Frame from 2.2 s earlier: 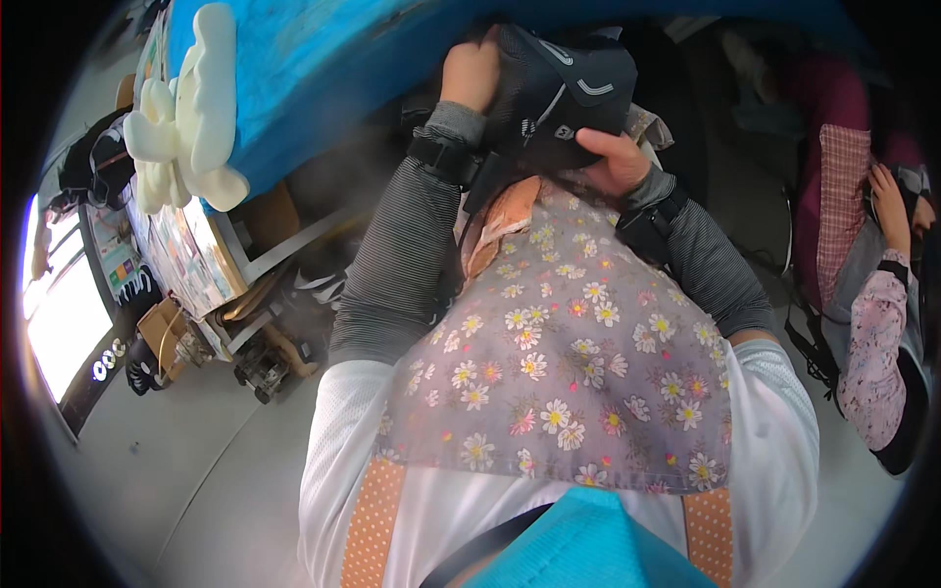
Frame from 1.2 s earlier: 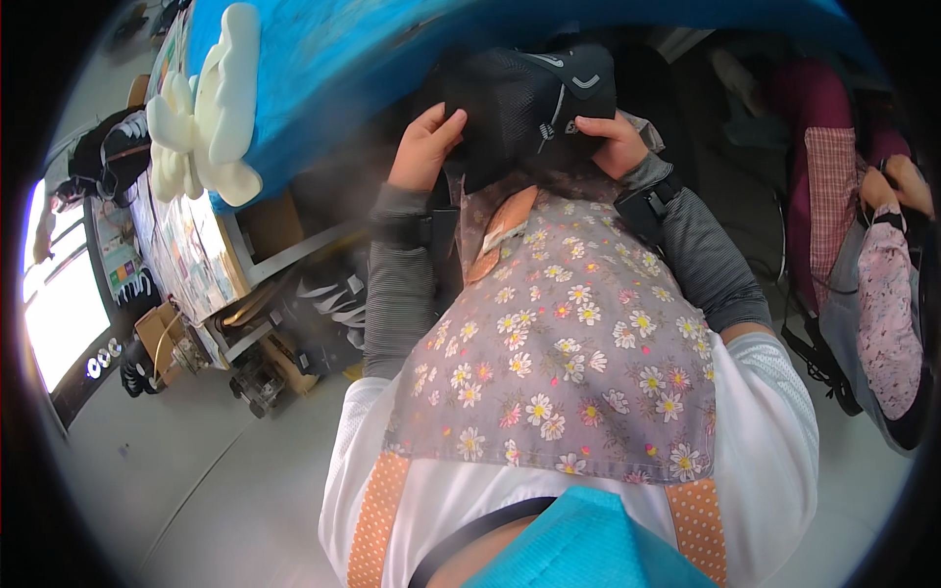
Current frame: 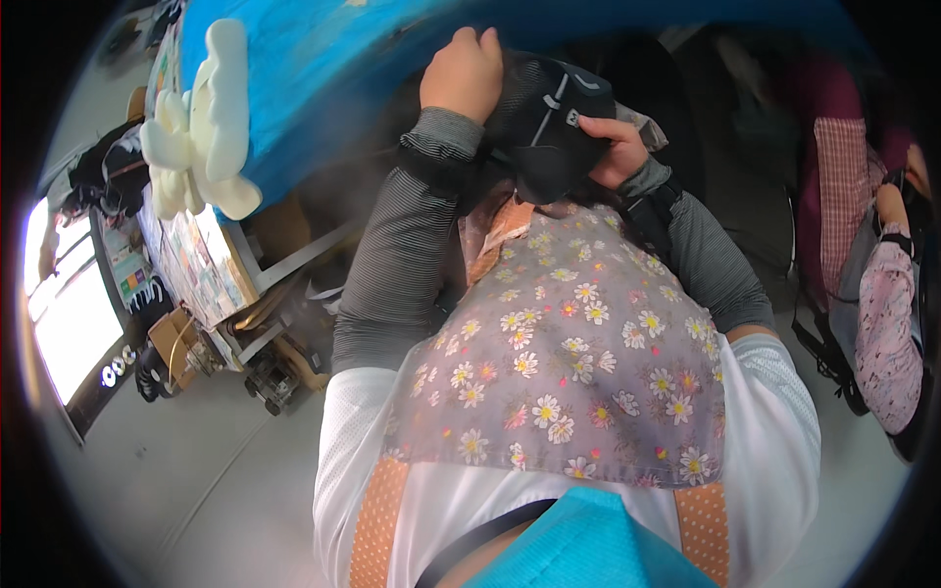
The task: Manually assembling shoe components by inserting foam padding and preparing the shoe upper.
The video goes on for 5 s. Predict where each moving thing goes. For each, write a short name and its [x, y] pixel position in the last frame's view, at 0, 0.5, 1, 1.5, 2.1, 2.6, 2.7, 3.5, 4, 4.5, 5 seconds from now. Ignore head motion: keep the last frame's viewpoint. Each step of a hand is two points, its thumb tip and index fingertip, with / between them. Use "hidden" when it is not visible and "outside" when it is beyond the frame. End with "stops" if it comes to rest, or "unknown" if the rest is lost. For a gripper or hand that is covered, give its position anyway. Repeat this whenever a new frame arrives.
right hand: [586, 114]/[555, 104] [584, 123]/[550, 116] [587, 116]/[560, 114] [589, 124]/[555, 115] [579, 133]/[553, 127] [584, 125]/[558, 117] [586, 128]/[558, 120] [581, 132]/[554, 120] [587, 128]/[558, 121] [585, 133]/[549, 117] [590, 123]/[562, 122]

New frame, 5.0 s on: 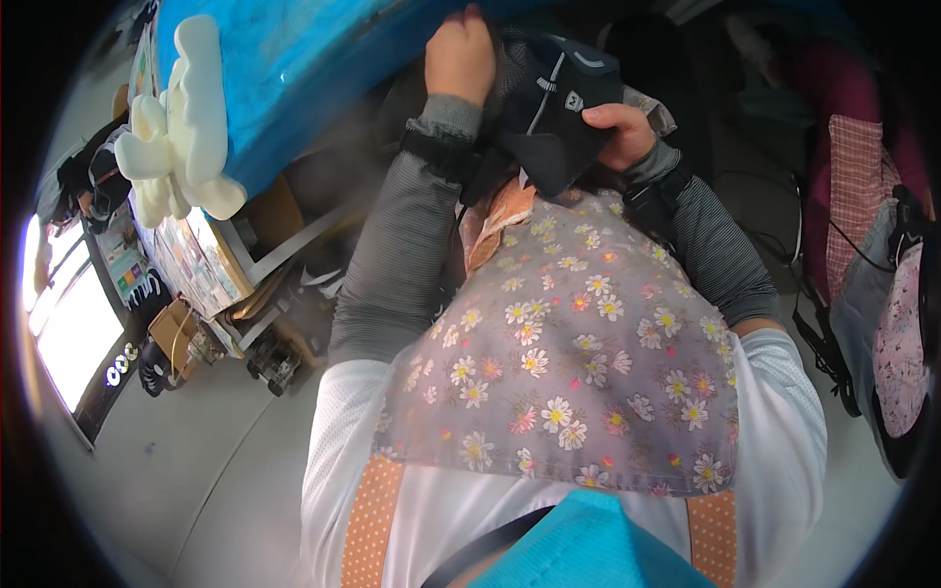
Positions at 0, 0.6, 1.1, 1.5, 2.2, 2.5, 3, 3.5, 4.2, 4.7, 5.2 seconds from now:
black shoe upper with mesh lining: [544, 103] [543, 97] [528, 90] [523, 95] [549, 119] [553, 108] [545, 121] [551, 113] [556, 117] stops
left hand: [478, 20]/[473, 21] [456, 11]/[466, 24] [427, 32]/[432, 57] [427, 120]/[442, 131] outside/[433, 9] [484, 11]/[465, 17] [477, 28]/[448, 29] [501, 15]/[477, 12] [494, 15]/[477, 15] [487, 13]/[468, 7] [492, 11]/[475, 15]
right hand: [593, 106]/[562, 104] [568, 139]/[547, 108] [581, 127]/[563, 103] [564, 152]/[548, 124] [641, 126]/[596, 100] [624, 109]/[584, 88] [625, 132]/[584, 103] [625, 123]/[574, 96] [635, 110]/[578, 90] [636, 114]/[578, 97] [632, 104]/[569, 88]

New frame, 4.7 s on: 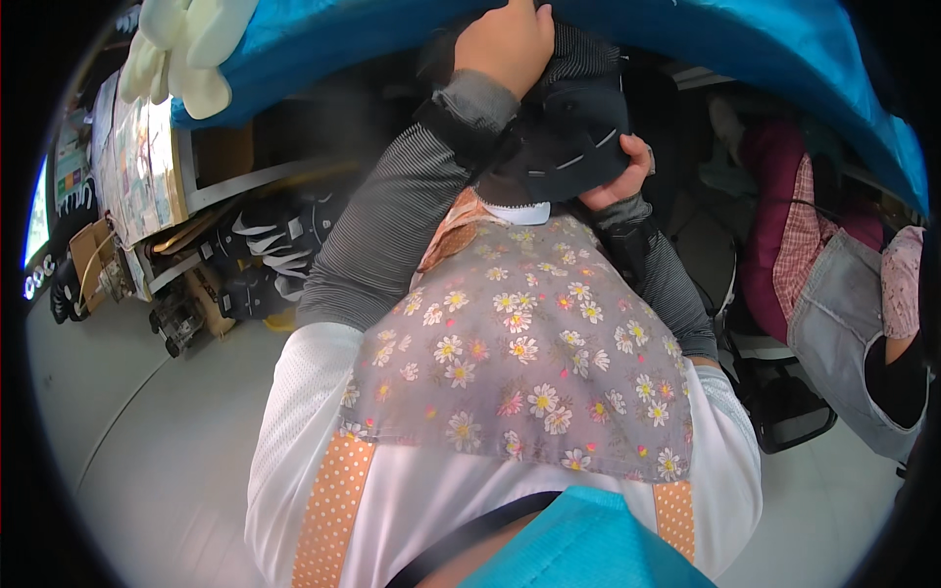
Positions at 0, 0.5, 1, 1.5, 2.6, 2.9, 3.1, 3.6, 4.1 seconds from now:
black shoe upper with mesh lining: [559, 118] [561, 117] [547, 121] [551, 122] [553, 118] [563, 97] [555, 94] [558, 108] [557, 99]
left hand: [549, 7]/outside [551, 7]/[534, 5] [542, 6]/[528, 7] [542, 13]/[530, 15] [540, 14]/[535, 12] outside outside [531, 11]/[535, 4] [534, 7]/outside
right hand: [633, 134]/[587, 105] [630, 127]/[580, 97] [613, 116]/[560, 92] [620, 117]/[574, 97] [627, 115]/[577, 92] [629, 121]/[577, 88] [624, 118]/[574, 88] [622, 119]/[574, 89] [617, 122]/[571, 92]

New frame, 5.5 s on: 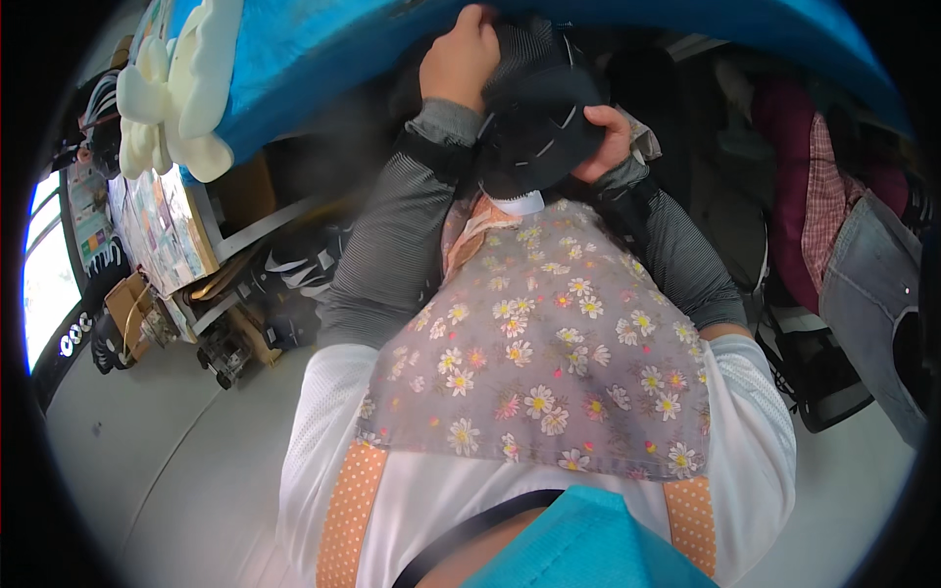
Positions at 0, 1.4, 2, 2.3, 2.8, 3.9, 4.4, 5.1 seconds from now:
black shoe upper with mesh lining: [532, 110] [517, 69] outside [464, 31] [489, 35] [587, 111] [583, 130] [575, 139]
left hand: [484, 19]/[481, 11] [374, 58]/[364, 26] [309, 109]/[234, 78] [268, 132]/[246, 130] [254, 92]/[252, 137] outside outside [496, 26]/[456, 22]
right hand: [592, 104]/[548, 88] [701, 66]/[588, 23] [743, 231]/[728, 42] [739, 228]/[709, 45] [666, 225]/[659, 121] [772, 212]/[696, 74] [743, 211]/[662, 85] [750, 177]/[657, 89]

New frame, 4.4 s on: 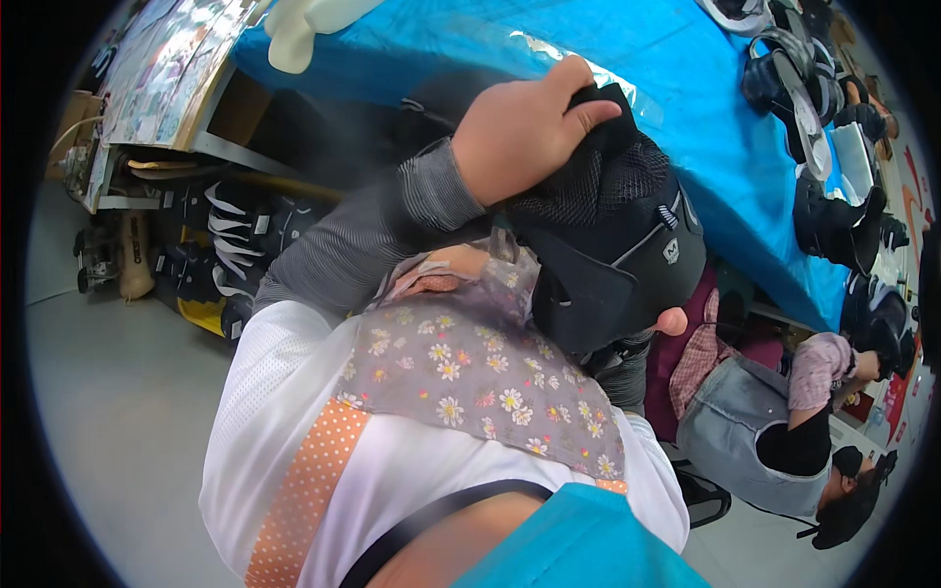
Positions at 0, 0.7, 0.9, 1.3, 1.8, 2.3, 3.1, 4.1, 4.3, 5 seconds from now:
black shoe upper with mesh lining: [603, 220] [571, 231] [576, 237] [566, 233] [585, 234] [585, 227] [576, 238] [578, 211] [561, 212] [605, 220]
left hand: [607, 114]/[579, 86] [574, 140]/[550, 120] [582, 148]/[556, 129] [561, 150]/[535, 134] [551, 150]/[533, 148] [548, 160]/[527, 166] [542, 172]/[527, 152] [539, 288]/[533, 251] [520, 294]/[522, 262] [470, 264]/[476, 237]
right hand: [663, 304]/[646, 219] [667, 292]/[635, 223] [671, 305]/[637, 238] [659, 316]/[624, 243] [683, 290]/[640, 219] [684, 301]/[646, 223] [658, 292]/[623, 210] [564, 287]/[551, 236] [559, 308]/[548, 240] [616, 345]/[601, 256]

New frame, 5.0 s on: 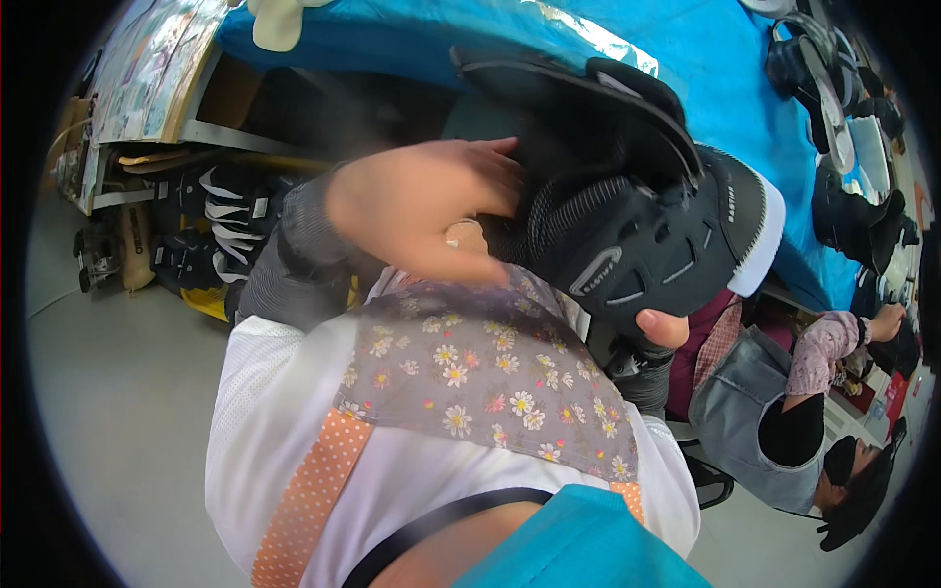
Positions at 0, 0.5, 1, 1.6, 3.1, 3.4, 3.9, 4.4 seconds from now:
black shoe upper with mesh lining: [632, 206] [640, 202] [628, 186] [611, 256] [580, 238] [586, 247] [599, 267] [584, 270]
left hand: [487, 254]/[493, 225] [584, 151]/[626, 106] [576, 96]/[560, 98] [603, 130]/[580, 129] [584, 140]/[577, 135] [532, 137]/[513, 116] [544, 328]/[555, 246] [517, 316]/[523, 267]
right hand: [638, 339]/[627, 245] [645, 334]/[631, 247] [812, 263]/[799, 223] [826, 269]/[814, 249] unknown

